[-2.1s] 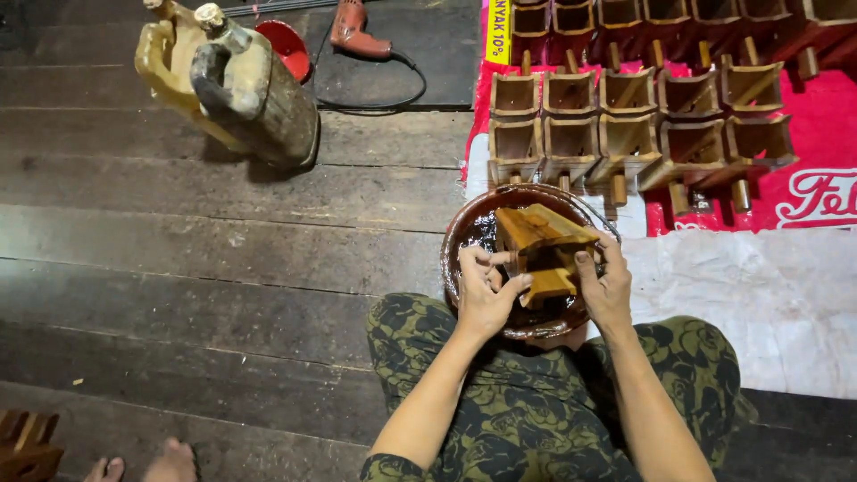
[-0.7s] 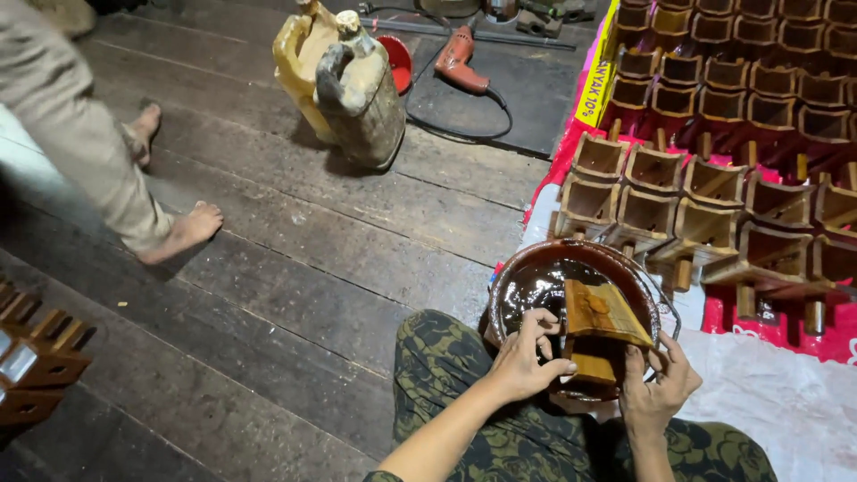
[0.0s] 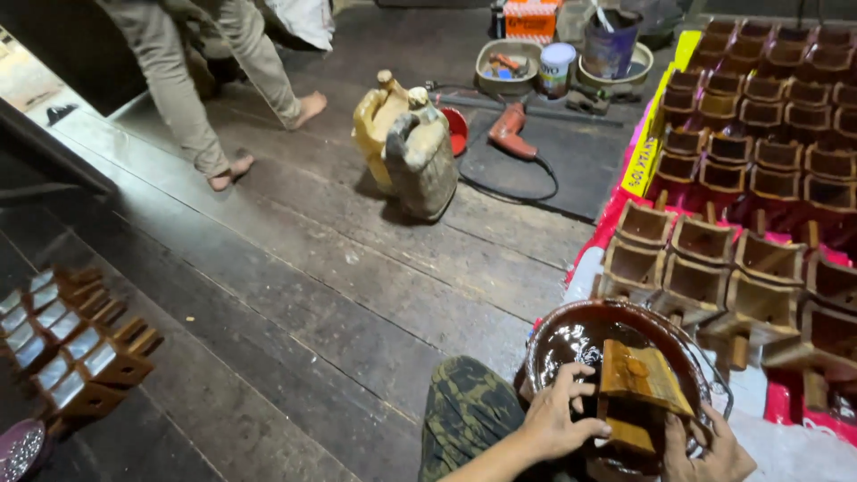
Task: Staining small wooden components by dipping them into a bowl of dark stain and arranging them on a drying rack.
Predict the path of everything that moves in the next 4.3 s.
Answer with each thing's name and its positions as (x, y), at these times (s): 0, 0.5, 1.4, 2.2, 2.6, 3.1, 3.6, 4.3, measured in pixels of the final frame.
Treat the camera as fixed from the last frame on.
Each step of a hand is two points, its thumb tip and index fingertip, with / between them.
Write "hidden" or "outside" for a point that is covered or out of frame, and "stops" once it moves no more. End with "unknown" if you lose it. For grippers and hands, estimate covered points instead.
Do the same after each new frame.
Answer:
flared wooden box with peg: (640, 398) (640, 396) (645, 377) (637, 377) (632, 379) (638, 379) (640, 384) (632, 373)
left hand: (610, 430)/(591, 372) (609, 427)/(593, 373) (613, 404)/(588, 353) (601, 404)/(588, 362) (599, 403)/(583, 357) (600, 405)/(585, 360) (607, 418)/(584, 359) (597, 402)/(591, 372)
right hand: (672, 416)/(709, 407) (671, 414)/(707, 407) (676, 406)/(719, 402) (664, 410)/(705, 404) (661, 404)/(705, 398) (665, 408)/(706, 406) (674, 415)/(712, 413) (661, 403)/(693, 406)

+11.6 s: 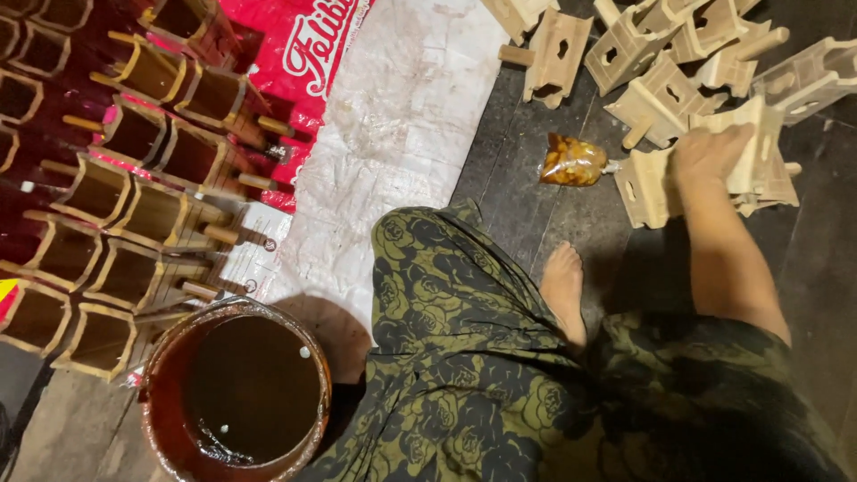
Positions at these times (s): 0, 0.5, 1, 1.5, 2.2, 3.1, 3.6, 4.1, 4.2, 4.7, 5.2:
flared wooden box with peg: (739, 145) (602, 214) (425, 304) (185, 425) (216, 417) (223, 416) (241, 406) (202, 429) (197, 431) (196, 424) (211, 399)

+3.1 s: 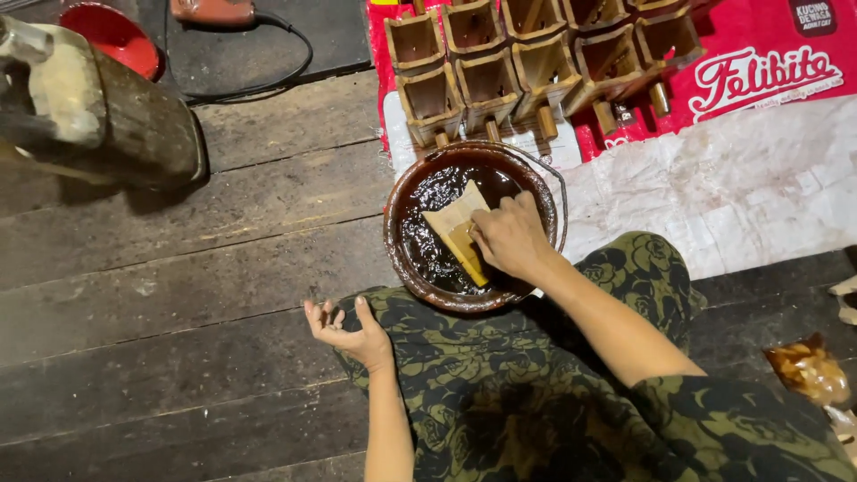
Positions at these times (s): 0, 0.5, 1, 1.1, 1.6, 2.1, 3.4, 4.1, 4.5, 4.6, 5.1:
flared wooden box with peg: (459, 232) (458, 236) (471, 228) (475, 227) (474, 221) (474, 216) (493, 229) (501, 231) stops
left hand: (359, 293)/(315, 306) (357, 292)/(321, 295) (415, 254)/(392, 246) (423, 243)/(402, 240) (443, 227)/(412, 234) (459, 234)/(411, 235) (480, 260)/(435, 254) (485, 263)/(446, 251) (494, 272)/(448, 248) (492, 272)/(448, 250) (488, 278)/(444, 250)
right hand: (475, 237)/(482, 230) (462, 223)/(465, 220) (495, 243)/(497, 231) (501, 248)/(503, 236) (516, 268)/(514, 260) (528, 263)/(537, 242) (521, 212)/(531, 188) (528, 221)/(543, 192) (533, 217)/(552, 192) stops

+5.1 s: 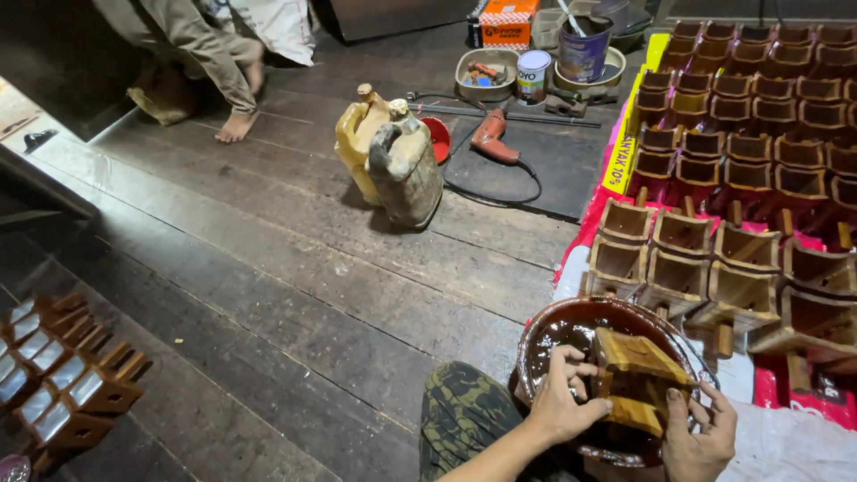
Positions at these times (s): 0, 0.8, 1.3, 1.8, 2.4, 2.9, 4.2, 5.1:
flared wooden box with peg: (639, 380) (641, 379) (640, 381) (640, 378) (628, 363) (624, 367) (628, 376) (611, 372)
left hand: (609, 404)/(581, 361) (606, 404)/(583, 361) (606, 403)/(582, 362) (606, 408)/(584, 367) (582, 400)/(563, 359) (582, 403)/(561, 354) (586, 405)/(570, 363) (571, 409)/(550, 367)
right hand: (674, 390)/(706, 385) (675, 391)/(708, 386) (674, 393)/(708, 387) (675, 399)/(703, 389) (651, 391)/(689, 385) (661, 385)/(697, 385) (651, 395)/(678, 394) (640, 394)/(669, 396)

